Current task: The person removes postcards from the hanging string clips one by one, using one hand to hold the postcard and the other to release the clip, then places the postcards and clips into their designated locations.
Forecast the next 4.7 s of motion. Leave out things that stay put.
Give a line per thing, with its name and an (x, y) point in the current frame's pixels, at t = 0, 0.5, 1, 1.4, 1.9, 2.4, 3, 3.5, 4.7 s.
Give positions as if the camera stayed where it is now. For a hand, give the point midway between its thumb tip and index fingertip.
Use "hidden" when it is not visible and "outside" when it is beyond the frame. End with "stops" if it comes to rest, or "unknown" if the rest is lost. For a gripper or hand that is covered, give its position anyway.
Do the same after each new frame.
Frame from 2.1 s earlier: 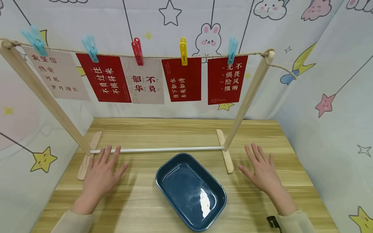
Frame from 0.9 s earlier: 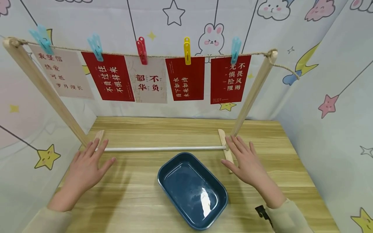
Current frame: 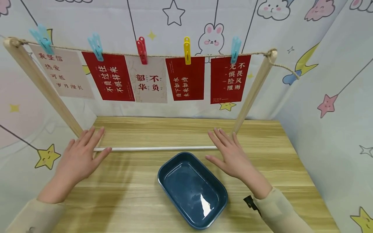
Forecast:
left hand: (106, 139) (102, 133) (98, 130) (92, 125) (89, 119) (81, 112) unknown

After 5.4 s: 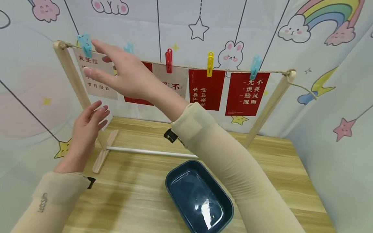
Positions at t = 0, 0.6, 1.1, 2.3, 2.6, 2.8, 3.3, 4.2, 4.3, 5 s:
pale pink postcard with red writing: (97, 79) (97, 79) (97, 79) (97, 79) (97, 79) (98, 85) (99, 87) (101, 89) (102, 91) (104, 98)
light blue clothespin: (85, 45) (85, 45) (85, 45) (85, 45) (85, 45) (85, 45) (86, 49) (82, 43) (83, 46) (91, 59)
left hand: (102, 105) (102, 103) (102, 100) (97, 101) (98, 102) (98, 102) (97, 103) (95, 106) (96, 107) (94, 114)
right hand: (90, 58) (81, 36) (76, 34) (76, 38) (75, 36) (74, 38) (76, 43) (71, 33) (72, 36) (80, 50)

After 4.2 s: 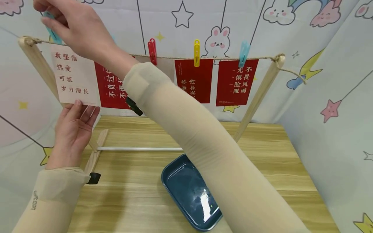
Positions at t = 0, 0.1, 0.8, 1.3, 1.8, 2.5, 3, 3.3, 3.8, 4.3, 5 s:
pale pink postcard with red writing: (74, 76) (75, 77) (79, 85) (86, 97) (94, 107) (111, 130) (123, 148) (128, 158) (132, 165) (134, 170) (134, 175)
light blue clothespin: (52, 29) (54, 31) (60, 44) (82, 78) (124, 107) (167, 133) (181, 145) (185, 153) (189, 162) (186, 174) (181, 180)
left hand: (78, 98) (79, 99) (78, 106) (83, 114) (90, 126) (102, 148) (115, 163) (120, 170) (123, 178) (126, 181) (125, 185)
right hand: (42, 19) (43, 22) (50, 35) (74, 73) (119, 102) (163, 129) (177, 141) (181, 148) (183, 156) (179, 169) (173, 175)

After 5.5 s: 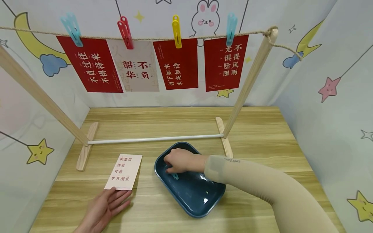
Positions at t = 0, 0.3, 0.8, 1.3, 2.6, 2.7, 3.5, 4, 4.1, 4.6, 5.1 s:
left hand: (115, 184) (113, 186) (114, 190) (118, 185) (115, 136) (113, 133) (102, 110) (95, 99) (94, 97) (90, 90) (89, 87)
right hand: (166, 168) (163, 168) (164, 170) (164, 169) (159, 141) (159, 140) (151, 120) (143, 109) (141, 106) (125, 90) (109, 71)

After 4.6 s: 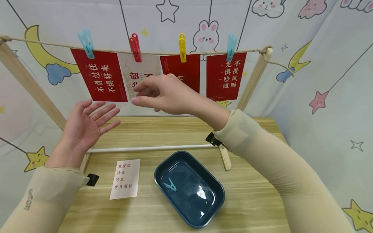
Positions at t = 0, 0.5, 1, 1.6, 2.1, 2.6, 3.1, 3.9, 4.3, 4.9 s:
red postcard with white writing: (101, 76) (101, 76) (101, 76) (101, 76) (100, 78) (101, 80) (99, 82) (97, 83) stops
light blue clothespin: (87, 44) (87, 44) (87, 44) (87, 44) (87, 44) (87, 44) (86, 46) (83, 48) (83, 46) (76, 31)
right hand: (133, 99) (119, 81) (108, 58) (99, 42) (88, 37) (77, 36) (74, 36) (73, 40) (73, 37) (67, 21)

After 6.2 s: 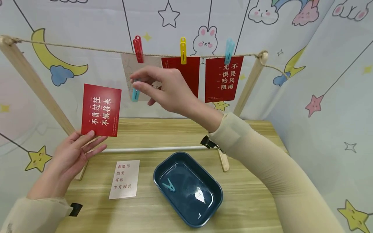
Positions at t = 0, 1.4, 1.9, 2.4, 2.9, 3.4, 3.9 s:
red postcard with white writing: (101, 111) (118, 155) (121, 165) (123, 170) (123, 173) (125, 174) (125, 176)
light blue clothespin: (136, 91) (168, 135) (175, 158) (180, 171) (181, 178) stops
left hand: (93, 128) (106, 168) (108, 175) (110, 179) (111, 182) (112, 186) (112, 190)
right hand: (132, 84) (164, 130) (169, 153) (171, 166) (172, 172) stops

